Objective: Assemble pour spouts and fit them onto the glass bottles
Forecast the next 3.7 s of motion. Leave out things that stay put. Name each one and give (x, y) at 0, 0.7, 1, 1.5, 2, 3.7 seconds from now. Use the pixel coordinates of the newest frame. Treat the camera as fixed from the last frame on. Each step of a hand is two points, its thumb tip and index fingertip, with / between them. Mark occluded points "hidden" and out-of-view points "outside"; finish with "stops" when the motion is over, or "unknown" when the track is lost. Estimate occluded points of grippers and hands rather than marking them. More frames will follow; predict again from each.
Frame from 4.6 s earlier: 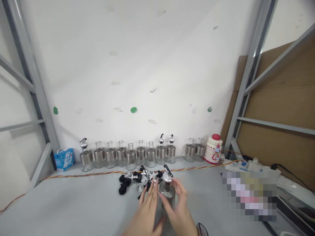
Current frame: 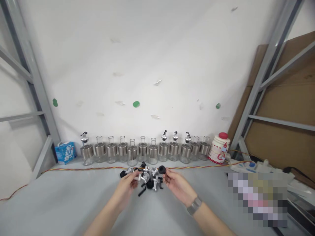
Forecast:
black round spout stopper: (162, 170) (151, 180) (149, 182) (145, 179) (140, 177) (150, 191)
silver spout body: (139, 176) (145, 184) (145, 183) (148, 178) (146, 177) (149, 181)
left hand: (138, 171)/(142, 173) (146, 177)/(148, 176) (146, 177)/(148, 176) (150, 182)/(148, 173) (145, 178)/(144, 173) (150, 182)/(153, 186)
right hand: (165, 170)/(164, 171) (155, 179)/(152, 176) (153, 184)/(149, 178) (153, 189)/(149, 179) (154, 189)/(152, 177) (152, 180)/(141, 194)

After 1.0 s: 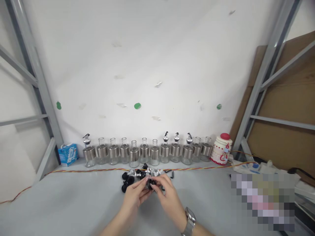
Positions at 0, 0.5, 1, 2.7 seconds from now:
black round spout stopper: (151, 183) (147, 180) (142, 178) (152, 192)
left hand: (148, 178)/(149, 177) (152, 183)/(150, 174) (147, 179)/(146, 174) (152, 183)/(155, 187)
right hand: (155, 185)/(151, 179) (155, 190)/(151, 180) (156, 190)/(154, 178) (154, 181)/(143, 196)

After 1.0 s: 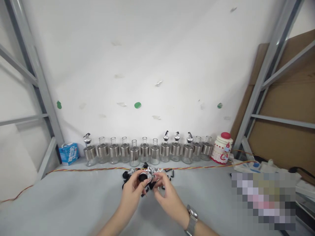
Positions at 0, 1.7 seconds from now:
black round spout stopper: (143, 177) (153, 191)
left hand: (148, 178)/(146, 173) (152, 182)/(156, 186)
right hand: (156, 189)/(154, 177) (155, 180)/(144, 194)

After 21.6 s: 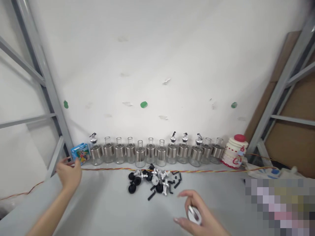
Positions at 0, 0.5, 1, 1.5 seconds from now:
silver spout body: (194, 214) (172, 200) (162, 198) (160, 194)
left hand: (81, 156)/(71, 158) (173, 201)/(172, 207) (162, 194)/(159, 194) (162, 192)/(161, 189)
right hand: (181, 218)/(180, 197) (167, 214)/(164, 175) (161, 227)/(161, 180) (167, 210)/(160, 180)

